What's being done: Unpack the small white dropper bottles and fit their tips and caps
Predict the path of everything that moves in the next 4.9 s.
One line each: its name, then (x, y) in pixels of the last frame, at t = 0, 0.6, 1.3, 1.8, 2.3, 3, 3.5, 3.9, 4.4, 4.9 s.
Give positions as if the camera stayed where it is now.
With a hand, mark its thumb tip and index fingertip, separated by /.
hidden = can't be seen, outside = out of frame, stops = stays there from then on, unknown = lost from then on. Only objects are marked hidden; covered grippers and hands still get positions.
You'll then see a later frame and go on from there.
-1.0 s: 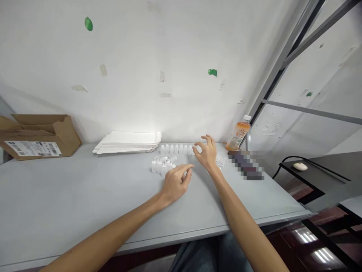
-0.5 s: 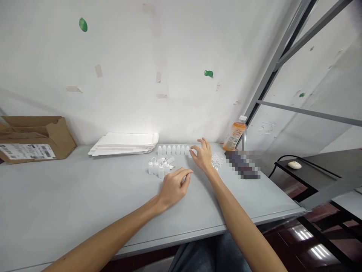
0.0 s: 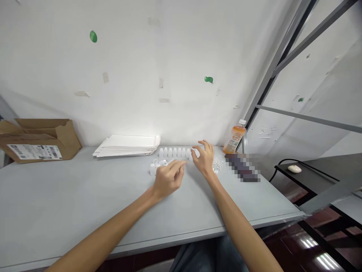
small white dropper bottle: hidden (170, 166) (183, 159) (184, 165) (184, 164) (182, 170) (183, 165) (184, 164) (185, 168) (184, 168)
left hand: (180, 167)/(186, 165) (164, 149)/(168, 150) (180, 164)/(184, 159) (185, 173)/(189, 169) (179, 172)/(187, 162) (183, 172)/(186, 169) (189, 164)/(188, 171) (189, 165)/(187, 161) (189, 171)/(187, 166) (188, 171)/(184, 168)
right hand: (193, 149)/(192, 149) (169, 167)/(166, 166) (186, 154)/(185, 156) (185, 160)/(186, 162) (185, 160)/(187, 162) (184, 164)/(185, 166) (186, 160)/(186, 163) (191, 157)/(192, 161) (190, 154)/(192, 162) (184, 163)/(190, 170)

